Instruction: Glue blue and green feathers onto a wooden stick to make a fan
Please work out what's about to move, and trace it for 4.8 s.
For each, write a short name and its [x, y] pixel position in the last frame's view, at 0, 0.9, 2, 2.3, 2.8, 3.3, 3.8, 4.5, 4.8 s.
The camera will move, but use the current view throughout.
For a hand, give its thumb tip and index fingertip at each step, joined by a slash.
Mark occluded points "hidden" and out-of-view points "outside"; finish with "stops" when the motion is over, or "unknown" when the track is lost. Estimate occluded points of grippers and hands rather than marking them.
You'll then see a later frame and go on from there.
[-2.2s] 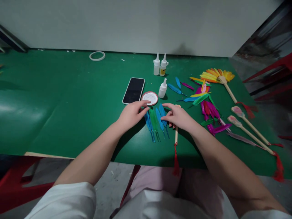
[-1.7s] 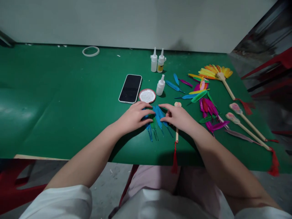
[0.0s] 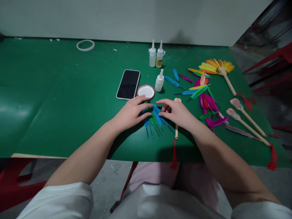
blue feather: [161, 116] [156, 112] [161, 118] [160, 119] [162, 121] stops
green feathers: [153, 120] [151, 114] [153, 117] stops
left hand: [151, 114]/[154, 106] [147, 112]/[149, 101] [147, 110]/[147, 102] [151, 115]/[154, 112] [145, 121]/[148, 110] [148, 120]/[153, 101] [152, 118]/[158, 111] [149, 111]/[153, 105] [143, 105]/[144, 100]
right hand: [160, 114]/[156, 105] [153, 122]/[151, 119] [157, 118]/[155, 107] [158, 117]/[155, 106] [160, 123]/[156, 114] [161, 116]/[156, 104] [162, 116]/[155, 106] [164, 108]/[158, 95] [157, 118]/[154, 103]

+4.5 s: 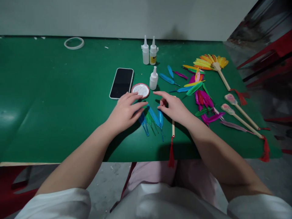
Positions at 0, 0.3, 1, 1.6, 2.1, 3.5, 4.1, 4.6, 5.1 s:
white glue bottle: [154, 79] [154, 79] [154, 79] [154, 79] [154, 79] [154, 79] [152, 80] [177, 87] [181, 81]
blue feather: [141, 117] [140, 115] [141, 118] [144, 115] [142, 110] [147, 88] [157, 135] [151, 115] [148, 119]
blue feather: [161, 120] [159, 120] [161, 104] [160, 119] [161, 118] [157, 124] stops
green feathers: [149, 118] [149, 118] [149, 117] [155, 104] stops
blue feather: [144, 121] [144, 121] [145, 120] [145, 120] [145, 120] [141, 104] stops
blue feather: [154, 116] [152, 113] [160, 120] [160, 120] [160, 120] hidden hidden hidden hidden
left hand: [144, 110]/[148, 104] [138, 104]/[139, 99] [145, 114]/[148, 103] [143, 130]/[141, 122] [149, 120]/[145, 116] [155, 96]/[150, 98] [155, 123]/[165, 117] [150, 113]/[163, 110] [149, 115]/[161, 110]
right hand: [159, 106]/[152, 94] [152, 117]/[149, 102] [159, 102]/[160, 97] [158, 108]/[158, 103] [160, 107]/[162, 107] [171, 127]/[167, 112] [148, 83]/[153, 74] [181, 86]/[174, 83] [189, 84]/[191, 76]

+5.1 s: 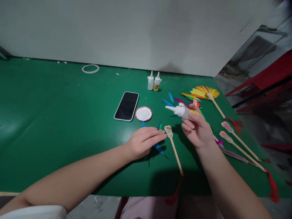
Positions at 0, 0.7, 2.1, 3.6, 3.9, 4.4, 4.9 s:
white glue bottle: [183, 113] [184, 126] [183, 126] [180, 125] [180, 123] [186, 116] [187, 108]
left hand: [153, 140]/[165, 137] [153, 140]/[165, 138] [155, 140]/[166, 136] [156, 145]/[161, 145] [157, 145]/[158, 147] [157, 144]/[158, 145] [155, 139]/[165, 131]
right hand: [191, 115]/[192, 108] [184, 125]/[188, 124] [181, 125]/[183, 121] [178, 124]/[178, 120] [178, 120]/[178, 117] [194, 111]/[191, 111] [194, 104]/[185, 110]

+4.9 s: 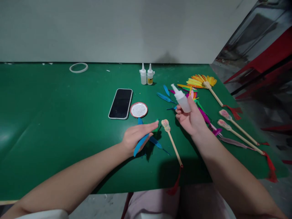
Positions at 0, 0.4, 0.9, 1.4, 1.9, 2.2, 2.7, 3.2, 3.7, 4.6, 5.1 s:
white glue bottle: [182, 100] [172, 107] stops
blue feather: [143, 142] [141, 123] [150, 114] [142, 111] [145, 113] [147, 118] [149, 121] stops
left hand: [151, 135]/[160, 126] [146, 123]/[150, 116] [154, 114]/[148, 108] [146, 109]/[141, 107] [149, 112]/[143, 110] [153, 117]/[144, 113] [155, 119]/[145, 116] [155, 120]/[146, 117] stops
right hand: [189, 95]/[181, 102] [166, 112]/[169, 106] [183, 106]/[185, 98] [159, 140]/[153, 139] [174, 124]/[168, 121] [168, 131]/[163, 120] [170, 125]/[164, 120] [169, 126]/[164, 121] [168, 128]/[165, 122] [168, 130]/[164, 121] [168, 130]/[165, 121]

